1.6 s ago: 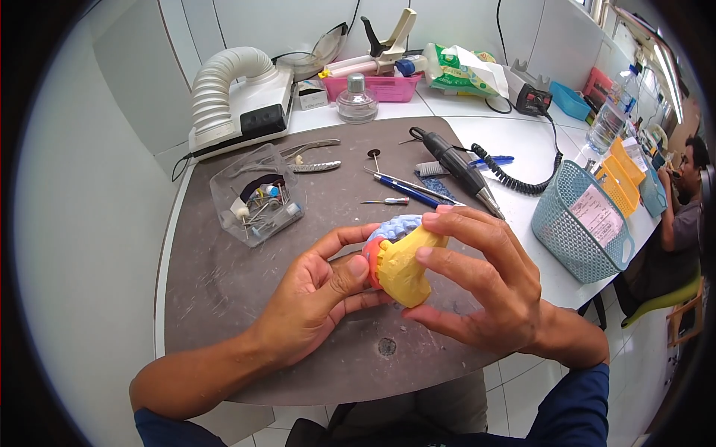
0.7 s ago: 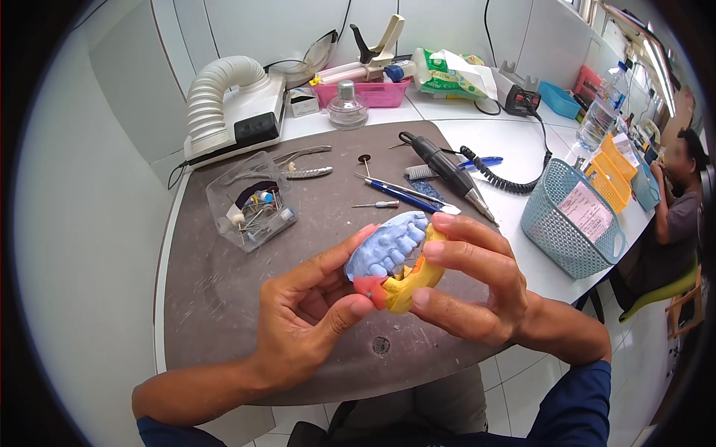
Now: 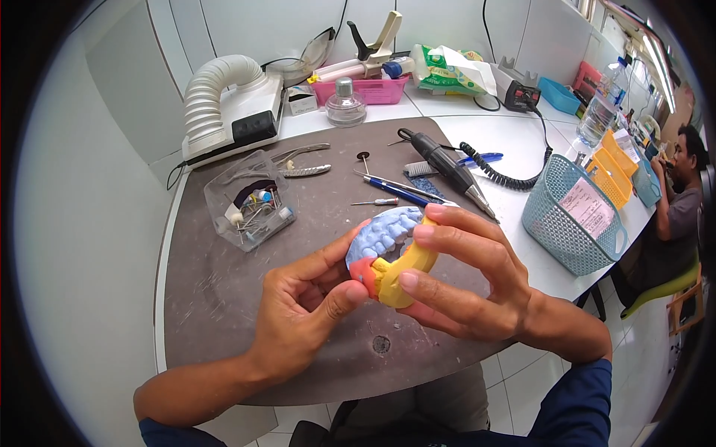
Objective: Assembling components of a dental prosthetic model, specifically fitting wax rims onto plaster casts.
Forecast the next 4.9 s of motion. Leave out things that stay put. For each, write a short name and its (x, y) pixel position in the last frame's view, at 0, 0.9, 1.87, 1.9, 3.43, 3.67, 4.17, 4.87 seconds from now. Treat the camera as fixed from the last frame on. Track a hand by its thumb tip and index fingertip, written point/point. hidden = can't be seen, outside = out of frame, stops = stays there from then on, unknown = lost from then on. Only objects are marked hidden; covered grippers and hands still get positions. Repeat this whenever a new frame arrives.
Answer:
yellow plaster dental cast: (403, 274) (386, 259) (395, 253) (395, 253) (429, 301) (419, 312) (389, 259) (398, 254)
blue plaster dental cast: (381, 234) (369, 283) (374, 273) (374, 274) (396, 251) (397, 261) (363, 221) (373, 221)
pink wax bite rim: (364, 274) (360, 253) (369, 239) (369, 240) (371, 305) (361, 307) (335, 260) (351, 257)
left hand: (367, 292)/(361, 222) (352, 244)/(362, 230) (367, 266)/(363, 239) (367, 266)/(363, 239) (389, 334)/(358, 239) (398, 338)/(362, 245) (364, 278)/(334, 204) (375, 284)/(349, 206)
right hand: (417, 298)/(401, 278) (399, 300)/(380, 222) (403, 298)/(388, 213) (403, 298)/(388, 214) (407, 307)/(397, 345) (393, 327)/(393, 349) (403, 299)/(396, 171) (398, 282)/(390, 190)

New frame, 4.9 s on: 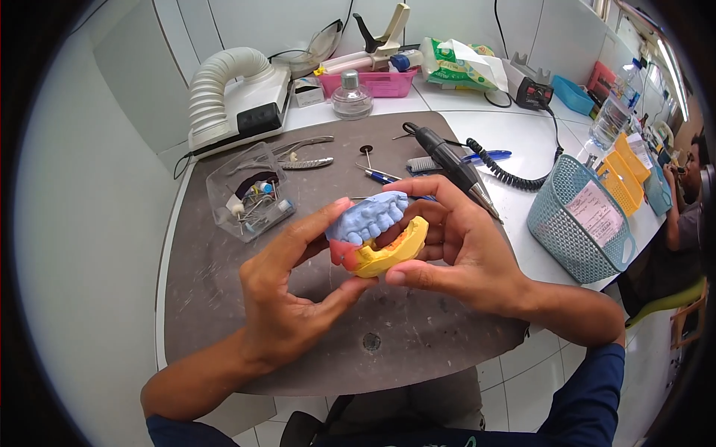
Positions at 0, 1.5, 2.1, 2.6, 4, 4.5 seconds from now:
yellow plaster dental cast: (392, 253) (391, 240) (377, 257) (373, 266) (370, 265) (369, 260)
blue plaster dental cast: (368, 218) (352, 290) stops
left hand: (368, 282)/(343, 202) (342, 297)/(341, 239) (346, 297)/(339, 222) (350, 302)/(348, 226) (333, 262)/(345, 230) (336, 257)/(348, 232)
right hand: (388, 282)/(387, 186) (407, 285)/(396, 196) (399, 297)/(381, 213) (391, 298)/(376, 231) (393, 298)/(371, 237) (395, 308)/(375, 220)

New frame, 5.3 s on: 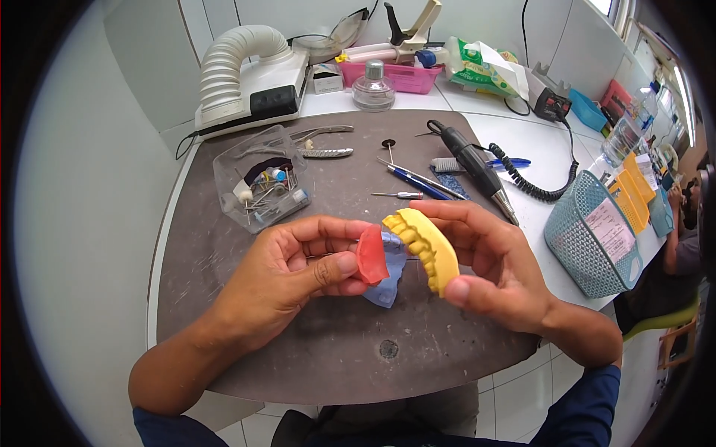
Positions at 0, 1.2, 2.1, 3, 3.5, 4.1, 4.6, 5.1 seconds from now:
yellow plaster dental cast: (425, 246) (400, 268) (401, 272) (407, 286) (422, 289) (401, 277) (397, 275) (394, 277)
pink wax bite rim: (371, 255) (370, 255) (368, 259) (370, 280) (377, 288) (363, 278) (362, 272) (358, 273)
left hand: (359, 254)/(370, 232) (359, 257)/(369, 230) (362, 261)/(368, 237) (367, 285)/(373, 257) (371, 303)/(382, 279) (354, 256)/(377, 242) (351, 264)/(373, 238) (351, 265)/(373, 240)
right hand: (442, 298)/(414, 202) (420, 304)/(408, 234) (425, 297)/(407, 260) (428, 296)/(408, 277) (421, 285)/(405, 309) (418, 318)/(402, 247) (415, 318)/(404, 239) (413, 318)/(410, 242)

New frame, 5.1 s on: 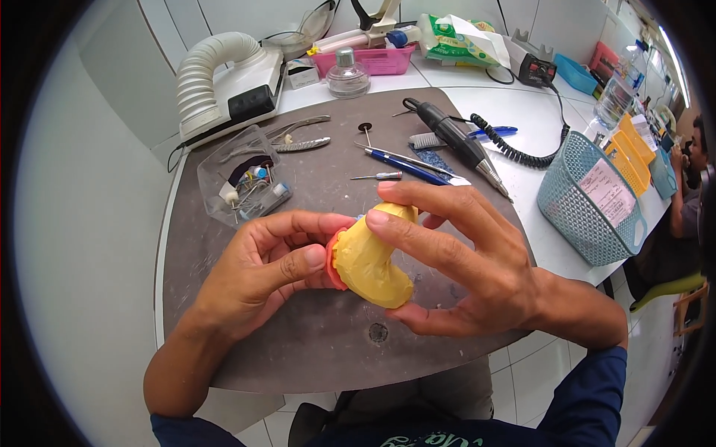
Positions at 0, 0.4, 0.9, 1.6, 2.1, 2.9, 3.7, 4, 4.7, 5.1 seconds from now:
yellow plaster dental cast: (368, 259) (372, 260) (379, 255) (378, 261) (378, 263) (387, 270) (384, 272) (381, 270) (378, 254) (374, 250)
pink wax bite rim: (335, 258) (339, 258) (341, 252) (342, 257) (342, 257) (343, 274) (340, 277) (341, 280) (340, 261) (338, 254)
left hand: (322, 251)/(349, 224) (322, 252)/(347, 227) (332, 247)/(347, 221) (333, 254)/(344, 228) (335, 257)/(345, 228) (337, 273)/(341, 252) (333, 268)/(336, 254) (336, 267)/(336, 256) (328, 251)/(341, 230) (327, 255)/(347, 220)
right hand: (397, 300)/(373, 222) (396, 308)/(380, 223) (400, 302)/(394, 214) (397, 305)/(386, 228) (397, 310)/(390, 229) (405, 292)/(390, 258) (411, 291)/(383, 262) (415, 286)/(376, 262) (402, 298)/(378, 232) (399, 296)/(387, 215)

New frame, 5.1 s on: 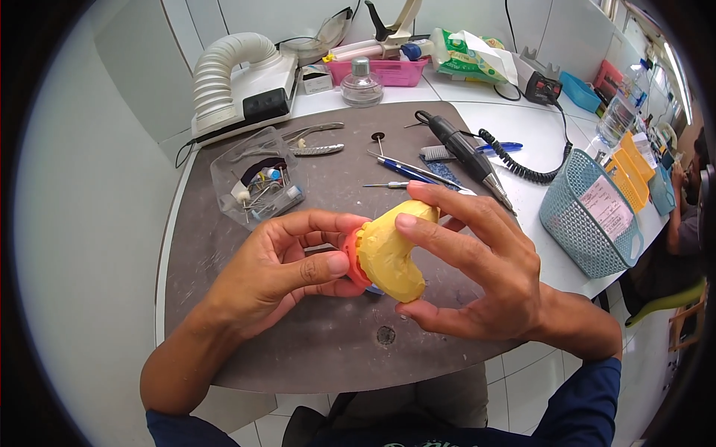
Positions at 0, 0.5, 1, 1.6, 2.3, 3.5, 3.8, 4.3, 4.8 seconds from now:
yellow plaster dental cast: (389, 254) (391, 259) (388, 263) (388, 265) (389, 265) (389, 270) (388, 275) (389, 273) (398, 271)
pink wax bite rim: (354, 257) (355, 254) (356, 255) (359, 254) (358, 259) (362, 257) (361, 263) (359, 270) (364, 269)
left hand: (345, 256)/(362, 225) (341, 251)/(362, 222) (347, 251)/(362, 229) (348, 245)/(365, 225) (351, 245)/(369, 229) (349, 250)/(366, 230) (347, 251)/(364, 237) (351, 255)/(366, 246) (358, 272)/(363, 243)
right hand: (409, 300)/(407, 221) (413, 303)/(408, 228) (413, 303)/(407, 232) (417, 301)/(402, 233) (413, 308)/(408, 229) (418, 300)/(393, 256) (420, 297)/(390, 266) (424, 303)/(390, 253) (427, 284)/(399, 269)

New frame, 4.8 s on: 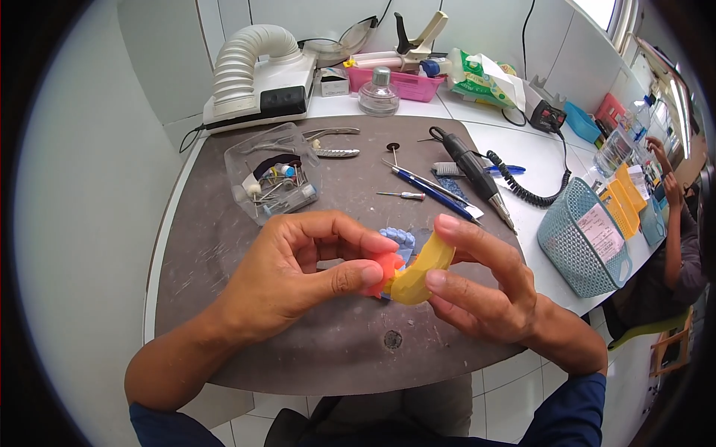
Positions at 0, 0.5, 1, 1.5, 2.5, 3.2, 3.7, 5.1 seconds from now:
yellow plaster dental cast: (418, 275) (422, 293) (435, 286) (431, 304) (432, 310) stops
blue plaster dental cast: (397, 245) (397, 245) (397, 245) (397, 245) (397, 245) (378, 263) (373, 251) (372, 235)
pink wax bite rim: (383, 272) (398, 275) (392, 244) (386, 243) (383, 235) (406, 225) (389, 246) (370, 248)
left hand: (379, 274)/(382, 247) (403, 301)/(395, 219) (375, 254)/(375, 219) (364, 235)/(372, 221) (365, 242)/(364, 201) (375, 307)/(370, 229) (371, 269)/(376, 196) (377, 254)/(376, 256)
right hand: (435, 291)/(420, 273) (414, 306)/(413, 253) (411, 308)/(432, 240) (413, 331)/(432, 295) (412, 248)/(398, 224) (427, 217)/(408, 221) (403, 247)/(391, 240) (396, 262)/(402, 253)

